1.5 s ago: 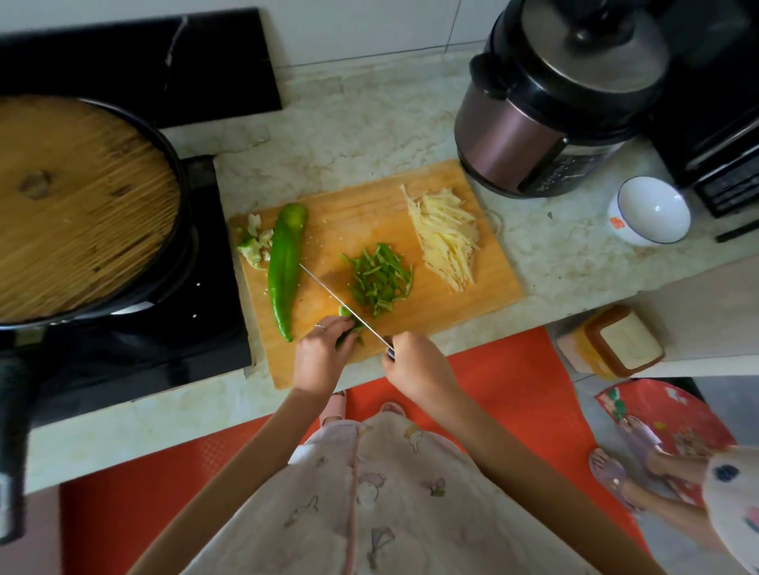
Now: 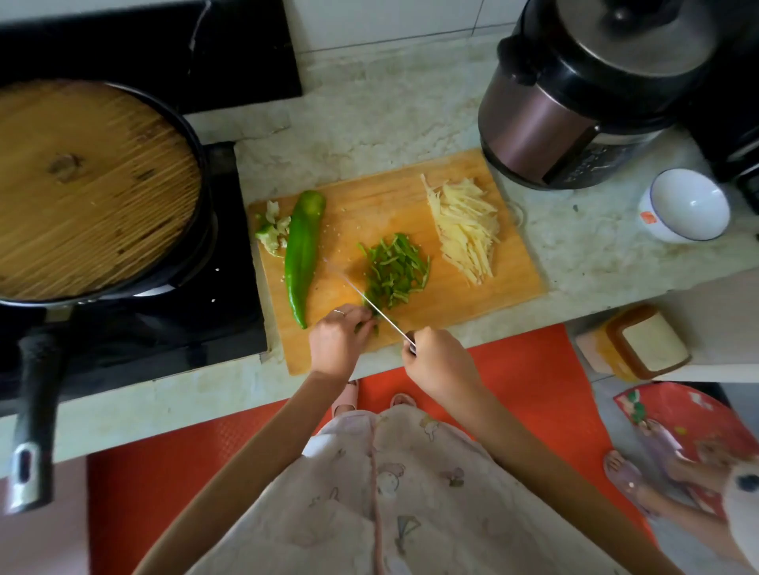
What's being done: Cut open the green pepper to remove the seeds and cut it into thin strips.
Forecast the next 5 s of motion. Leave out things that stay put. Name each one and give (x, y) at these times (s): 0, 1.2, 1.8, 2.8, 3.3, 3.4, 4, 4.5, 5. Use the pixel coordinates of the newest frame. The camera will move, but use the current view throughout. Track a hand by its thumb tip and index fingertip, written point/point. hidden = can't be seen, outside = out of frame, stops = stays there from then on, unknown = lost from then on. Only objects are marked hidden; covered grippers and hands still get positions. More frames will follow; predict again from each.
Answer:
steel cleaver with black handle: (377, 309) (378, 306) (378, 308) (359, 298) (370, 308) (369, 310) (368, 304) (351, 288) (377, 305)
left hand: (371, 321)/(368, 322) (368, 325)/(368, 319) (365, 329)/(367, 319) (352, 332)/(357, 323) (360, 332)/(356, 328) (359, 333)/(357, 326) (356, 335)/(361, 327) (359, 334)/(362, 330) (363, 328)/(369, 315)
right hand: (407, 340)/(419, 357) (407, 338)/(419, 359) (408, 346)/(417, 363) (383, 337)/(393, 333) (403, 346)/(414, 363) (402, 351)/(411, 366) (396, 345)/(404, 360) (374, 333)/(379, 336) (408, 347)/(411, 354)

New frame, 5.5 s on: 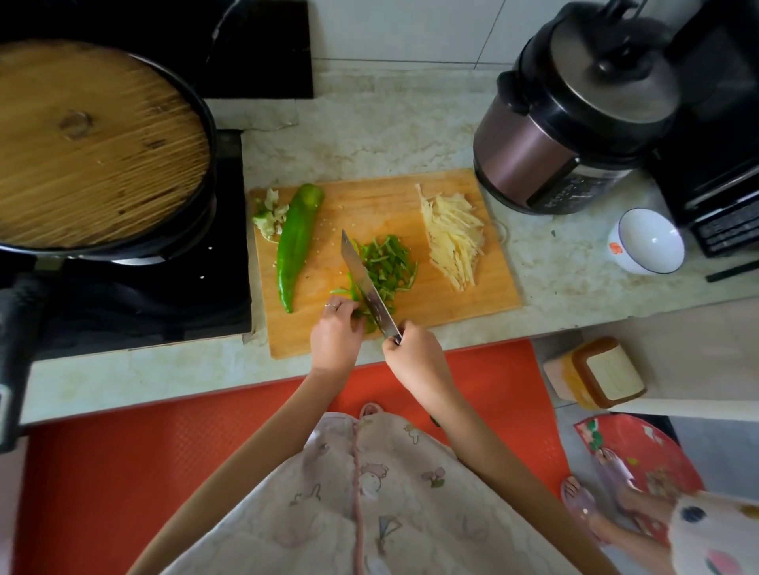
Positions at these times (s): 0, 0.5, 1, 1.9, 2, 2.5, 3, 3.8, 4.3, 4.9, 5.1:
steel cleaver with black handle: (370, 293) (360, 284) (373, 267) (366, 282) (365, 281) (357, 269) (401, 236) (380, 308) (394, 249) (436, 246) (424, 258)
left hand: (358, 324)/(355, 312) (352, 324)/(358, 325) (348, 323)/(348, 319) (347, 318)/(351, 313) (348, 317)/(352, 313) (347, 318)/(353, 313) (343, 299)/(327, 268) (291, 257)/(296, 244) (386, 357)/(400, 335) (379, 349)/(379, 361) (390, 347)/(392, 352)
right hand: (391, 337)/(394, 344) (373, 329)/(375, 332) (379, 312)/(376, 315) (365, 327)/(366, 326) (364, 325)/(367, 325) (362, 319)/(360, 322) (394, 286)/(398, 287) (414, 337)/(416, 334) (428, 287)/(439, 284) (460, 290)/(458, 292) (466, 297)/(473, 288)

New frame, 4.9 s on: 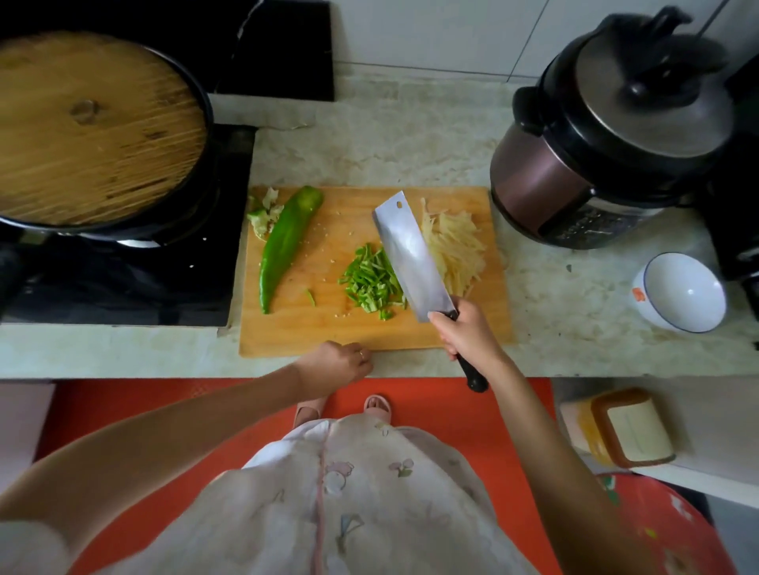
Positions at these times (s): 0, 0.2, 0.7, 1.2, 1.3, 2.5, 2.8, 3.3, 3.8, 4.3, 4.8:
steel cleaver with black handle: (417, 266) (403, 276) (426, 289) (436, 298) (438, 297) (416, 239) (366, 231) (334, 249) (321, 247) (315, 242) (313, 251)
long green pepper: (282, 244) (282, 244) (282, 244) (282, 244) (282, 244) (286, 249) (323, 289) stops
left hand: (346, 363)/(346, 375) (354, 363)/(357, 368) (428, 280)/(412, 269) (362, 257)/(370, 257) (361, 250)/(365, 251) (306, 241)/(273, 220) (329, 274)/(307, 243) (318, 290)/(305, 247) (317, 303)/(300, 264) (311, 293)/(297, 262) (312, 293)/(300, 261)
right hand: (437, 316)/(433, 317) (441, 324)/(451, 315) (469, 338)/(470, 300) (495, 338)/(496, 316) (499, 339)/(498, 317) (444, 295)/(456, 286) (368, 275)/(376, 267) (334, 267)/(357, 261) (332, 272)/(346, 264) (326, 267)/(337, 285) (326, 284)/(333, 296)

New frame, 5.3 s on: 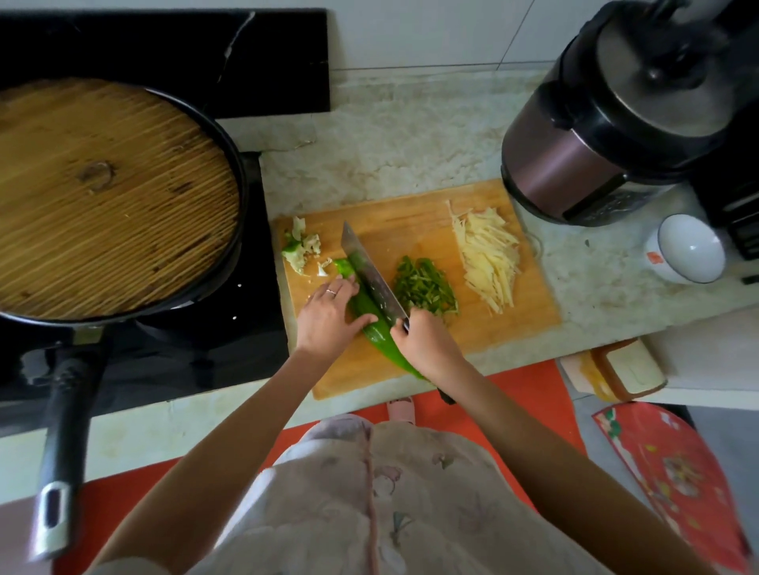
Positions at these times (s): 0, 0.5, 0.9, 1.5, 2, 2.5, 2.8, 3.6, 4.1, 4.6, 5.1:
steel cleaver with black handle: (377, 285) (386, 299) (402, 313) (403, 335) (409, 335) (407, 339) (407, 326) (370, 280) (362, 281) (365, 288) (371, 298)
long green pepper: (374, 322) (375, 321) (379, 324) (379, 325) (378, 325) (376, 322) (375, 321) (370, 321) (364, 310) stops
left hand: (371, 321)/(351, 295) (370, 316)/(349, 287) (371, 309)/(350, 280) (374, 314)/(350, 285) (375, 310)/(350, 282) (373, 307)/(349, 280) (371, 310)/(349, 283) (361, 318)/(341, 288) (355, 314)/(340, 289) stops
right hand: (395, 319)/(404, 330) (405, 337)/(413, 344) (425, 354)/(435, 365) (420, 383)/(424, 385) (428, 383)/(433, 389) (426, 390)/(431, 395) (423, 371)/(428, 380) (388, 313)/(391, 315) (378, 324)/(385, 328) (380, 333)/(385, 336) (389, 345)/(396, 347)

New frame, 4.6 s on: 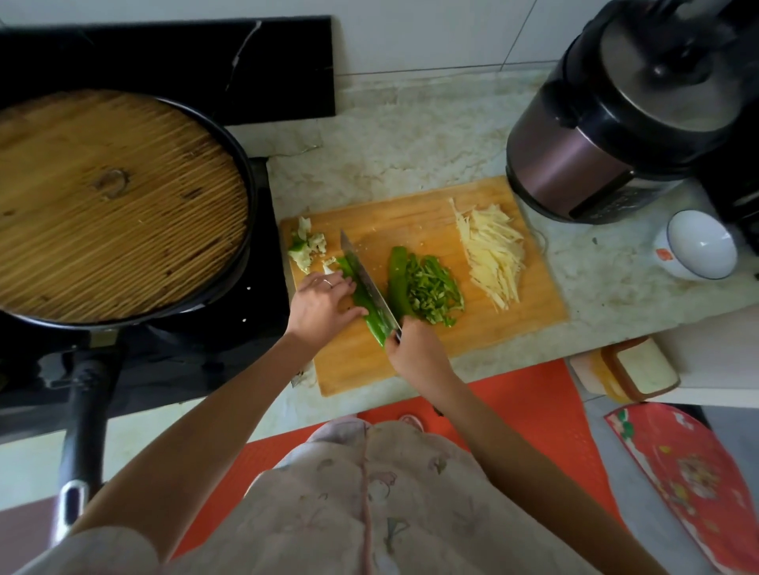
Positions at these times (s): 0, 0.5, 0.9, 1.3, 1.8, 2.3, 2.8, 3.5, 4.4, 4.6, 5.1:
steel cleaver with black handle: (372, 290) (378, 300) (393, 320) (407, 344) (465, 325) (508, 313) (500, 311) (429, 318) (395, 313) (395, 306) (401, 308)
long green pepper: (371, 311) (372, 315) (377, 319) (380, 318) (390, 321) (385, 322) (370, 314) (351, 342) (344, 342) (342, 341) (345, 326)
left hand: (361, 318)/(345, 292) (363, 316)/(346, 292) (362, 310)/(344, 286) (363, 309)/(346, 284) (379, 307)/(342, 283) (405, 319)/(377, 278) (371, 314)/(381, 270) (384, 347)/(357, 297) (375, 333)/(358, 302) (370, 323)/(368, 296) (373, 319)/(375, 300)
right hand: (389, 335)/(393, 338) (398, 347)/(404, 348) (416, 369)/(420, 373) (431, 395)/(437, 402) (481, 382)/(498, 399) (516, 371)/(530, 390) (512, 364)/(531, 383) (438, 364)/(450, 371) (403, 353)/(408, 339) (407, 350)/(403, 348) (413, 356)/(415, 322)

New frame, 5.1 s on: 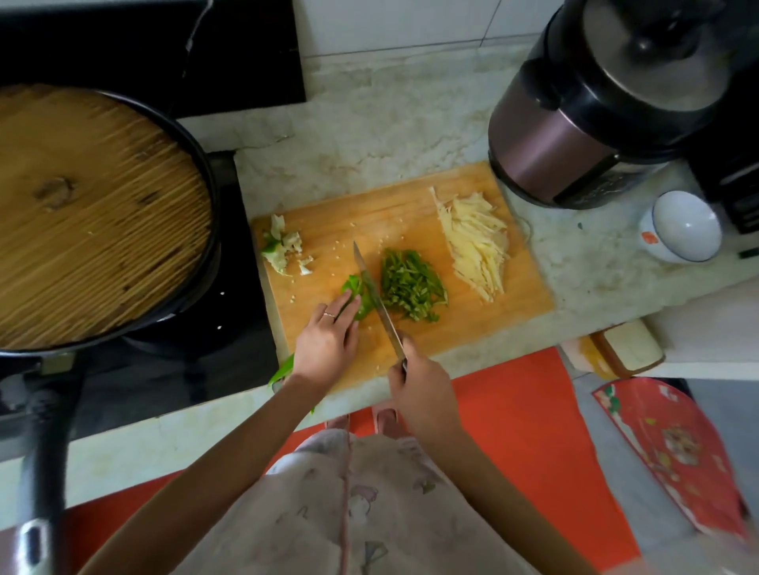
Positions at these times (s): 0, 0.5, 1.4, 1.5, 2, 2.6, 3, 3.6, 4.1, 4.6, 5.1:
steel cleaver with black handle: (381, 308) (368, 292) (357, 269) (358, 279) (370, 303) (355, 267) (371, 299) (363, 293) (354, 269) (349, 278) (378, 259)
left hand: (353, 320)/(356, 299) (352, 314)/(355, 299) (353, 316)/(356, 302) (354, 319)/(357, 304) (352, 319)/(355, 305) (351, 324)/(355, 306) (358, 321)/(359, 309) (353, 324)/(352, 311) (353, 325)/(353, 314) (355, 321)/(350, 317) (366, 323)/(358, 303)
right hand: (395, 357)/(396, 322) (382, 325)/(387, 324) (376, 307)/(380, 314) (372, 303)/(376, 307) (388, 343)/(390, 345) (374, 307)/(377, 309) (394, 344)/(394, 347) (387, 338)/(388, 342) (378, 309)/(380, 316) (367, 323)/(372, 324) (390, 301)/(389, 302)

